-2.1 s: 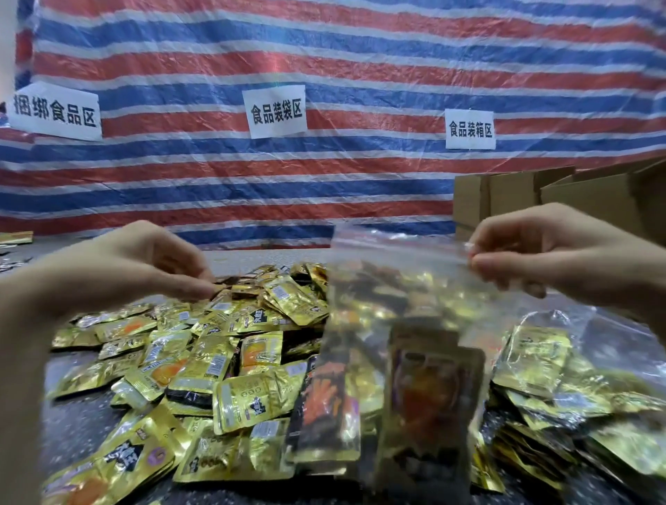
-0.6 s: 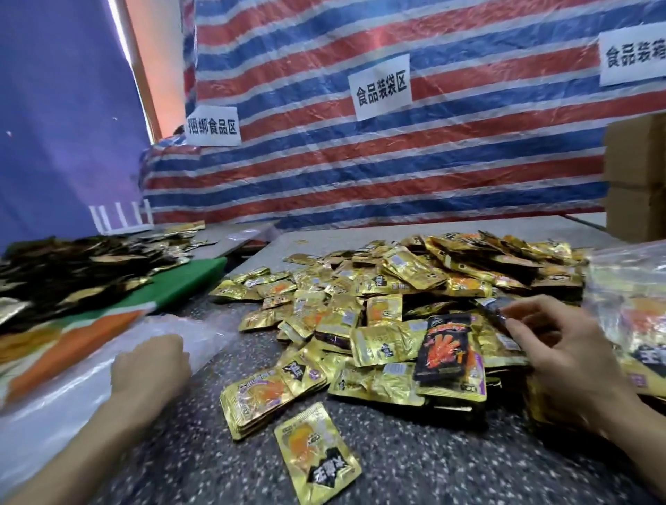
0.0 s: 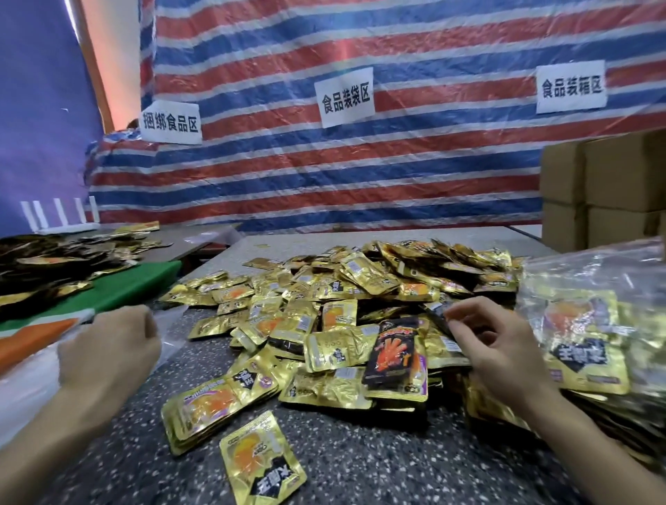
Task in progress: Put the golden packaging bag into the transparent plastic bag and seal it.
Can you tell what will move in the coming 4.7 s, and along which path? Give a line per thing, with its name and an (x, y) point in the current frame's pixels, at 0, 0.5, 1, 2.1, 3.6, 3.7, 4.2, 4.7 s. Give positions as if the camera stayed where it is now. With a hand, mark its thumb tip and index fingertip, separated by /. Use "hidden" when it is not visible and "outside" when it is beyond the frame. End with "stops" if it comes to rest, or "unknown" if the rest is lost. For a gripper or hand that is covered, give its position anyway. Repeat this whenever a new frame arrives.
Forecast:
clear zip bag with red seal: (156, 333) (132, 354) (187, 242) (427, 348) (347, 331) (346, 324) (342, 323) (366, 344)
bundle of gold and black packets: (395, 359) (395, 359) (395, 359) hidden (391, 364) (398, 347) (470, 281) (437, 274)
left hand: (146, 333)/(146, 343) (108, 394)/(97, 386) (205, 259)/(194, 270) (459, 356)/(425, 347) (334, 298)/(344, 292) (332, 294)/(344, 286) (342, 298)/(343, 283) (383, 330)/(367, 290)
right hand: (446, 323)/(443, 317) (450, 320)/(447, 316) (448, 314)/(443, 307) (412, 338)/(426, 385) (409, 355)/(380, 345) (414, 328)/(395, 320) (491, 287)/(478, 301) (456, 279)/(448, 277)

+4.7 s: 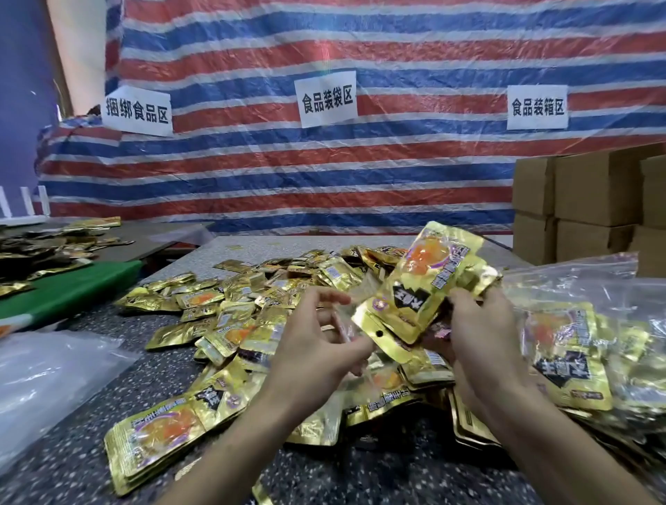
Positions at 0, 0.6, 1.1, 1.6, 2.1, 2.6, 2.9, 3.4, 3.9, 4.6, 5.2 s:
clear zip bag with red seal: (349, 359) (346, 405) (347, 371) (391, 370) (381, 389) (378, 393) (368, 403) (364, 422) (366, 412) (379, 382) (332, 375)
bundle of gold and black packets: (425, 283) (391, 296) (367, 350) (384, 412) (381, 437) (383, 435) (375, 446) (367, 454) (377, 453) (421, 434) (365, 411)
bundle of gold packets: (318, 366) (318, 366) (318, 366) (318, 366) (319, 360) (292, 257) (357, 271) (375, 319) (412, 309) (388, 390) (331, 394)
left hand: (368, 344)/(352, 300) (363, 318)/(360, 300) (333, 284)/(351, 284) (305, 314)/(318, 310) (335, 381)/(318, 343) (277, 269)/(260, 253) (331, 285)/(282, 241) (364, 318)/(337, 247) (364, 306)/(332, 318) (341, 273)/(318, 322) (300, 257)/(318, 293)
right hand: (444, 289)/(436, 286) (401, 300)/(415, 275) (389, 284)/(391, 246) (434, 269)/(425, 262) (432, 325)/(411, 281) (403, 332)/(396, 292) (370, 377)/(374, 307) (360, 386)/(355, 305) (397, 317)/(390, 295) (405, 321)/(392, 306) (395, 361)/(395, 335)

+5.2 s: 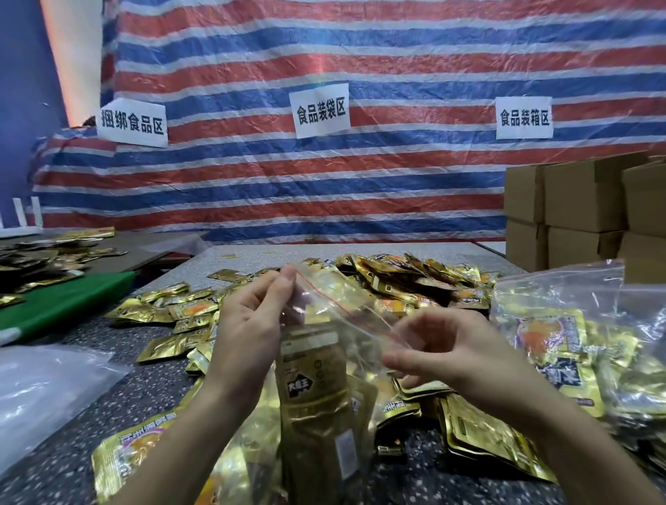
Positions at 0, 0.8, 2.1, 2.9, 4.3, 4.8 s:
clear zip bag with red seal: (323, 385) (378, 375) (322, 380) (320, 371) (341, 356) (340, 351)
bundle of gold and black packets: (356, 422) (420, 389) (354, 391) (369, 385) (377, 402) (374, 405)
bundle of gold packets: (317, 406) (369, 417) (319, 419) (303, 423) (304, 416) (297, 416)
left hand: (291, 268)/(308, 304) (316, 289)/(319, 312) (306, 288)/(317, 318) (307, 274)/(321, 301) (261, 263)/(277, 287) (323, 271)/(317, 237)
right hand: (385, 370)/(386, 344) (456, 280)/(434, 282) (307, 298)/(308, 298) (306, 282)/(323, 300) (453, 295)/(438, 296) (421, 287)/(419, 300)

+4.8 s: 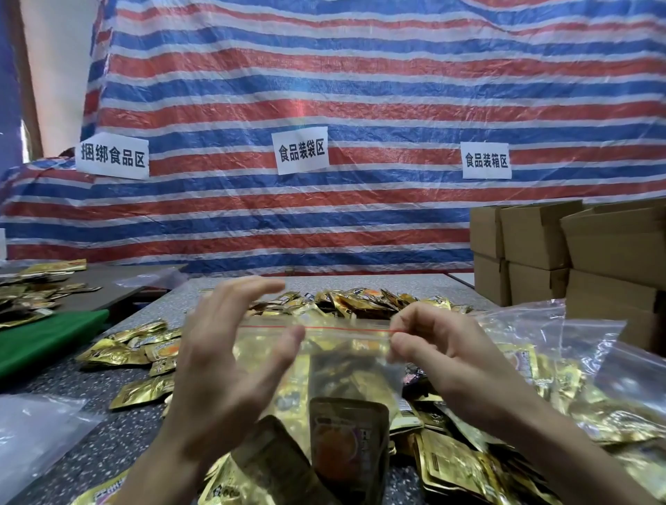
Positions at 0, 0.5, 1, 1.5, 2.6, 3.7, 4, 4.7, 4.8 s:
clear zip bag with red seal: (317, 401) (326, 424) (318, 429) (327, 427) (419, 335) (481, 345) stops
bundle of gold and black packets: (349, 448) (353, 459) (345, 458) (352, 456) (434, 369) hidden hidden hidden hidden
bundle of gold packets: (279, 463) (286, 483) (288, 487) (292, 483) (393, 362) (465, 356) stops
clear zip bag: hidden hidden hidden hidden hidden hidden hidden (36, 433) (79, 391)
left hand: (302, 328)/(297, 295) (398, 344)/(379, 344) (383, 337)/(362, 341) (355, 342)/(351, 352) (289, 340)/(276, 315) (285, 393)/(287, 387) (165, 379)/(160, 370) (31, 401)/(16, 417) (80, 368)/(65, 391)
right hand: (388, 336)/(387, 349) (385, 343)/(381, 349) (372, 337)/(367, 342) (375, 343)/(373, 351) (435, 336)/(450, 334) (327, 409)/(326, 398) (342, 403)/(340, 392) stops

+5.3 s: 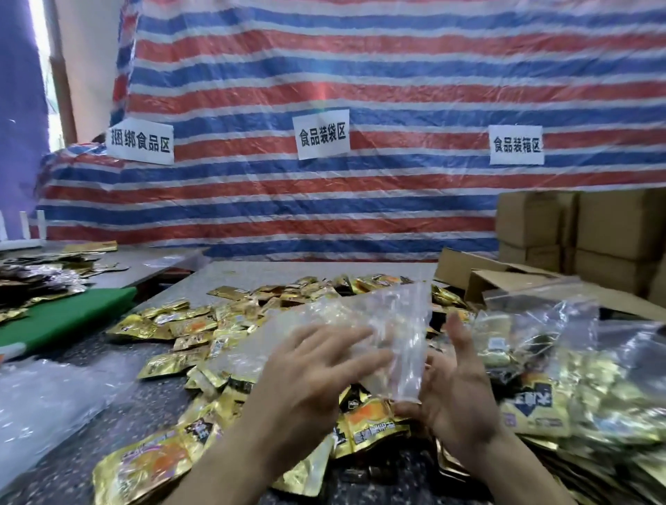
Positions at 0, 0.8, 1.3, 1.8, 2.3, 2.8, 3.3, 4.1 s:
clear zip bag: (349, 333) (389, 392) (383, 416) (359, 436) (365, 445) (346, 425) (350, 426) (352, 464)
bundle of gold packets: hidden hidden hidden hidden hidden hidden (409, 346) (398, 358)
left hand: (333, 372)/(388, 351) (427, 405)/(399, 385) (359, 388)/(395, 365) (347, 379)/(341, 376) (362, 406)/(361, 396) (343, 380)/(361, 365) (365, 411)/(382, 394) (381, 411)/(392, 393)
right hand: (437, 317)/(373, 348) (382, 367)/(409, 391) (407, 396)/(433, 399) (412, 438)/(444, 447) (393, 380)/(391, 400) (416, 423)/(384, 373) (432, 337)/(421, 324) (411, 327)/(399, 347)

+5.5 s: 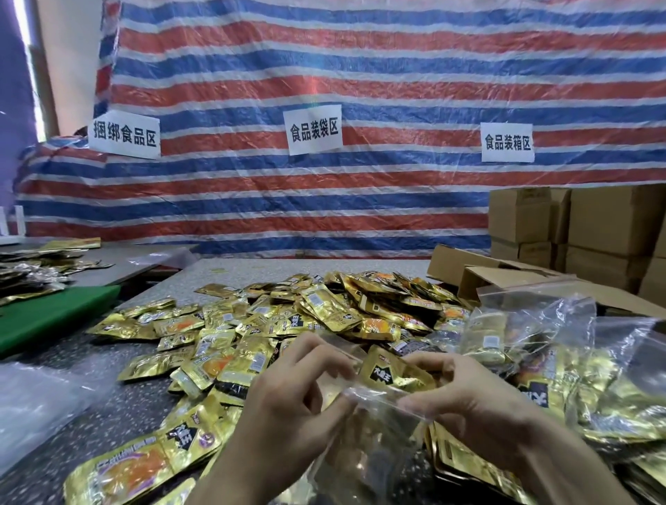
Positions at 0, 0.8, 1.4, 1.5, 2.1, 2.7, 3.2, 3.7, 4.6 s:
clear zip bag: (364, 437) (372, 409) (374, 410) (374, 408) (382, 411) (377, 415) (364, 424) (354, 411) (363, 416)
bundle of gold packets: (377, 411) (363, 480) (351, 481) (351, 479) (354, 470) (349, 471) (337, 481) (327, 466) (345, 470)
bundle of gold packets with black back: (413, 346) (415, 351) (416, 354) (414, 350) (442, 254) (403, 302) (379, 449) (376, 447) (393, 450)
left hand: (363, 394)/(356, 380) (346, 357)/(321, 340) (350, 360)/(330, 340) (349, 360)/(331, 342) (355, 368)/(352, 344) (352, 360)/(332, 348) (334, 353)/(310, 351) (277, 319)/(308, 300) (281, 325)/(286, 319)
right hand: (409, 436)/(385, 384) (448, 306)/(417, 308) (392, 360)/(400, 334) (402, 350)/(407, 327) (468, 231)/(427, 240) (393, 257)/(406, 255) (372, 359)/(357, 331) (388, 364)/(398, 349) (417, 357)/(416, 340)

